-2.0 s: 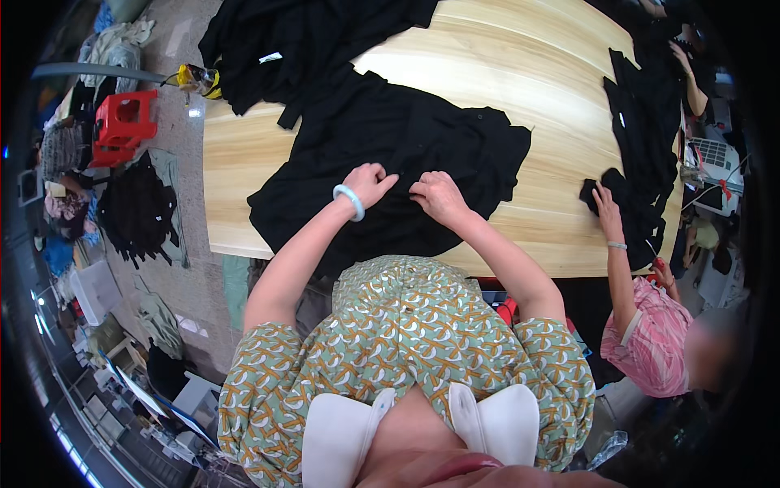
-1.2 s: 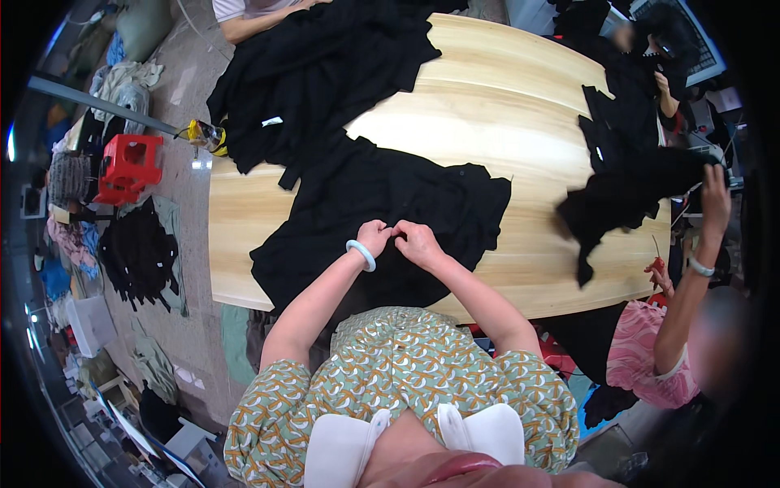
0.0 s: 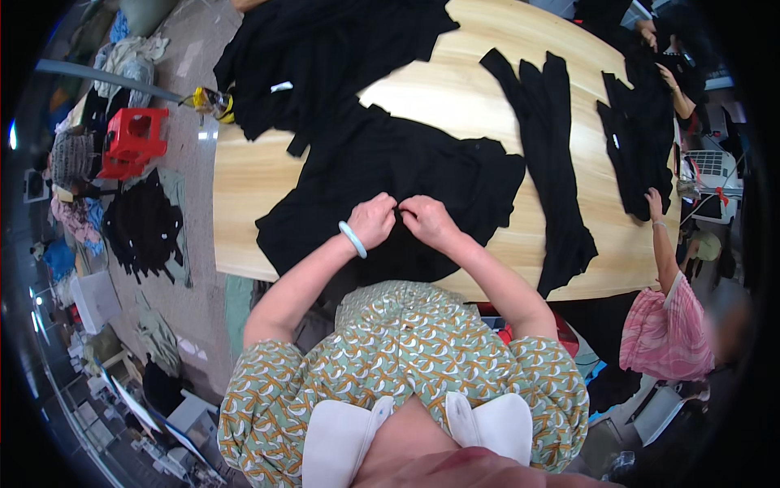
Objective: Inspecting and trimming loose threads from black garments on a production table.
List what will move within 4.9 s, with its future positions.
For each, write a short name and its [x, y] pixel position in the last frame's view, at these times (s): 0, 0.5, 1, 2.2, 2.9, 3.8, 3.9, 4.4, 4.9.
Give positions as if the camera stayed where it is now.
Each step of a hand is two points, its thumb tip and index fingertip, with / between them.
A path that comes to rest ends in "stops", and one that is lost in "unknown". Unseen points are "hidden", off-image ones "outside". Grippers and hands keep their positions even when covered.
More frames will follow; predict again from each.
black buttoned cardigan: [396, 190] [392, 193] [401, 193] [398, 195] [390, 191] [402, 190] [402, 190] [401, 194] [397, 238]
left hand: [390, 211]/[392, 208] [380, 227]/[377, 221] [405, 182]/[397, 191] [403, 195]/[395, 204] [415, 200]/[405, 206] [421, 203]/[417, 204] [417, 206]/[416, 204] [416, 238]/[411, 217] [393, 234]/[420, 229]
right hand: [406, 213]/[405, 210] [405, 227]/[408, 224] [432, 227]/[433, 222] [437, 202]/[431, 196] [425, 207]/[424, 199] [433, 208]/[432, 203] [432, 209]/[431, 202] [431, 228]/[423, 219] [457, 283]/[446, 213]

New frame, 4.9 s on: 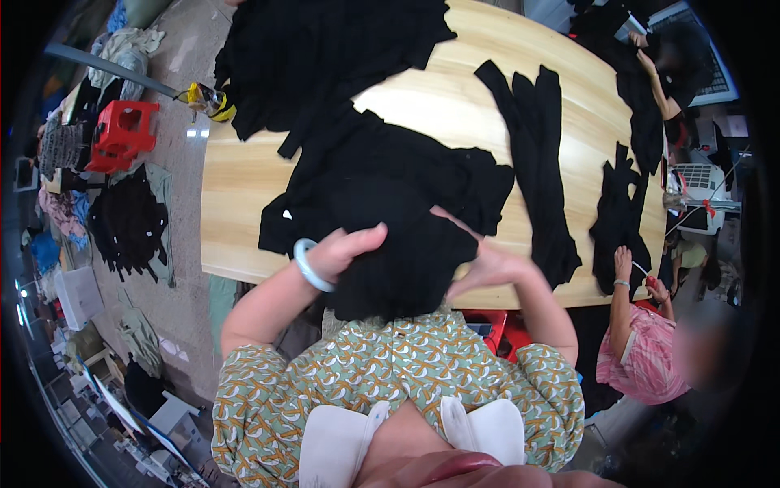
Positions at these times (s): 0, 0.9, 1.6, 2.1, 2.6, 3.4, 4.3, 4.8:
black buttoned cardigan: [408, 156] [408, 156] [399, 199] [406, 195] [416, 192] [384, 197] [393, 199] [397, 195]
left hand: [388, 240]/[413, 235] [345, 206]/[349, 209] [394, 214]/[388, 200] [405, 226]/[380, 188] [360, 242]/[369, 239] [362, 209]/[359, 201] [378, 233]/[372, 238] [379, 231]/[373, 237]
right hand: [448, 290]/[439, 219] [545, 16]/[540, 33] [474, 173]/[478, 167] [496, 139]/[496, 137] [545, 172]/[544, 169] [367, 228]/[369, 219] [390, 243]/[387, 241] [388, 239]/[385, 236]

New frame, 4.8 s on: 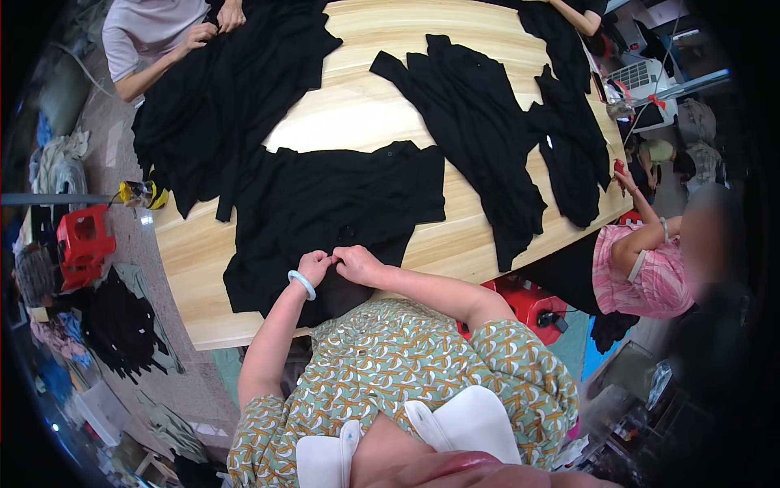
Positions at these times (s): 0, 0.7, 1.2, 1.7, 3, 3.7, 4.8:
left hand: [331, 258]/[328, 265] [333, 261]/[331, 259] [324, 267]/[326, 262] [334, 253]/[324, 249] [341, 247]/[335, 247] stops
right hand: [340, 263]/[337, 261] [340, 257]/[340, 256] [335, 260]/[334, 256] [348, 266]/[347, 260] [347, 247]/[346, 246] stops

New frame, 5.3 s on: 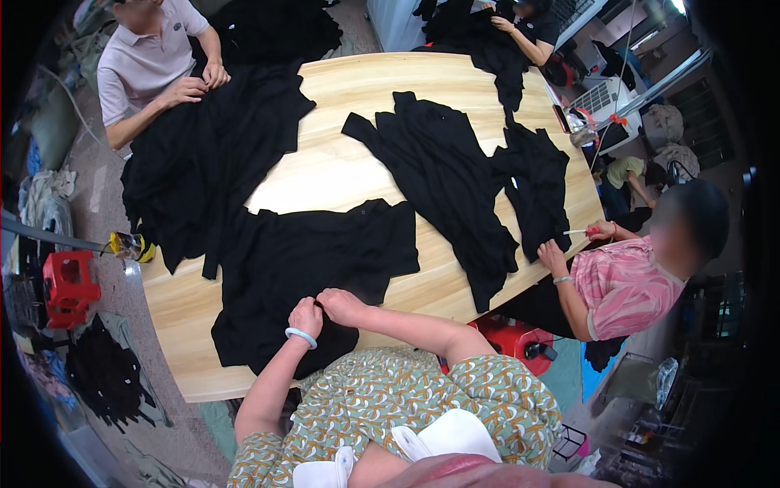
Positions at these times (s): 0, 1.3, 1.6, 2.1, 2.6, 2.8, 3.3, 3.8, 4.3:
left hand: [314, 304]/[312, 306] [329, 300]/[320, 301] [331, 297]/[322, 296] [331, 300]/[327, 306] [330, 302]/[323, 306] [331, 311]/[332, 312] [331, 305]/[324, 311] [331, 304]/[327, 311] [334, 310]/[329, 311]
right hand: [325, 304]/[324, 304] [341, 311]/[340, 306] [344, 302]/[340, 298] [345, 310]/[343, 308] [340, 306]/[336, 302] [342, 309]/[338, 305] [341, 313]/[337, 309] [338, 308]/[338, 305] [341, 306]/[342, 306]

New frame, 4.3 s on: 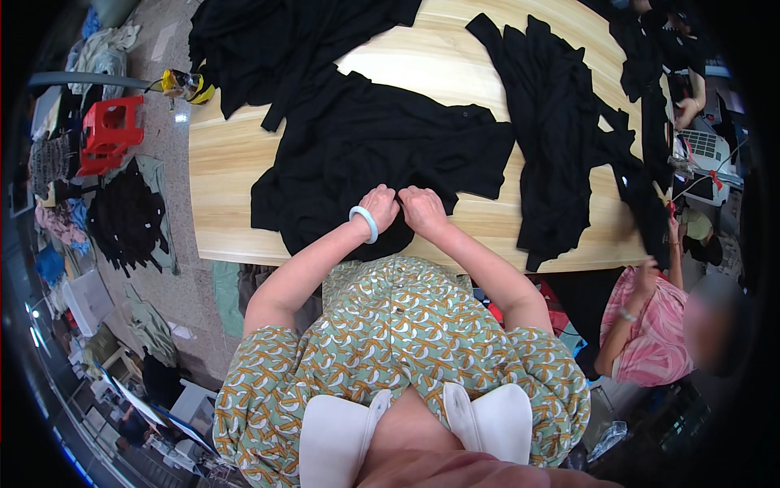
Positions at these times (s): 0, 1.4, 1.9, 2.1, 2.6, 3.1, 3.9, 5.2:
black buttoned cardigan: [378, 162] [417, 208] hidden hidden hidden hidden hidden hidden
black buttoned cardigan: hidden [377, 138] [377, 138] [377, 138] [382, 158] [374, 179] [350, 186] [344, 192]
left hand: [395, 204]/[389, 202] [405, 172]/[436, 189] [350, 181]/[357, 189] [351, 179]/[354, 186] [375, 173]/[380, 158] [360, 208]/[353, 193] [417, 191]/[398, 188] [403, 197]/[392, 200]
right hand: [405, 202]/[406, 203] [422, 252]/[419, 203] outside [498, 46]/[496, 38] [466, 218]/[462, 215] [425, 191]/[433, 170] [409, 215]/[408, 211] [410, 204]/[411, 198]

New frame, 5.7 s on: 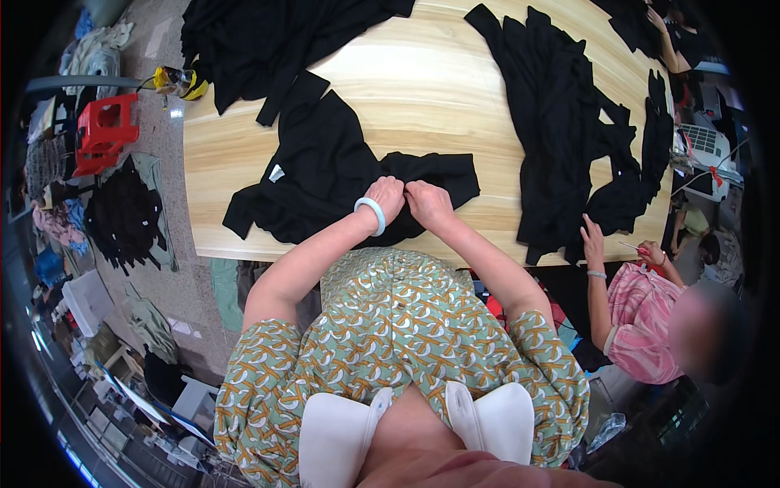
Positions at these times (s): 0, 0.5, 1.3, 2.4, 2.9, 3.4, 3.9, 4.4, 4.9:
left hand: [398, 194]/[396, 193] [390, 194]/[384, 192] [402, 185]/[396, 183] [404, 175]/[399, 178] [400, 182]/[395, 180] [389, 192]/[380, 193] [372, 196]/[367, 202] [381, 202]/[366, 201] [384, 187]/[376, 186]
right hand: [409, 193]/[411, 193] [401, 194]/[402, 189] [413, 209]/[411, 205] [412, 182]/[411, 176] [410, 182]/[407, 178] [399, 187]/[399, 181] [380, 202]/[384, 197] [397, 210]/[398, 205] [409, 201]/[405, 199]

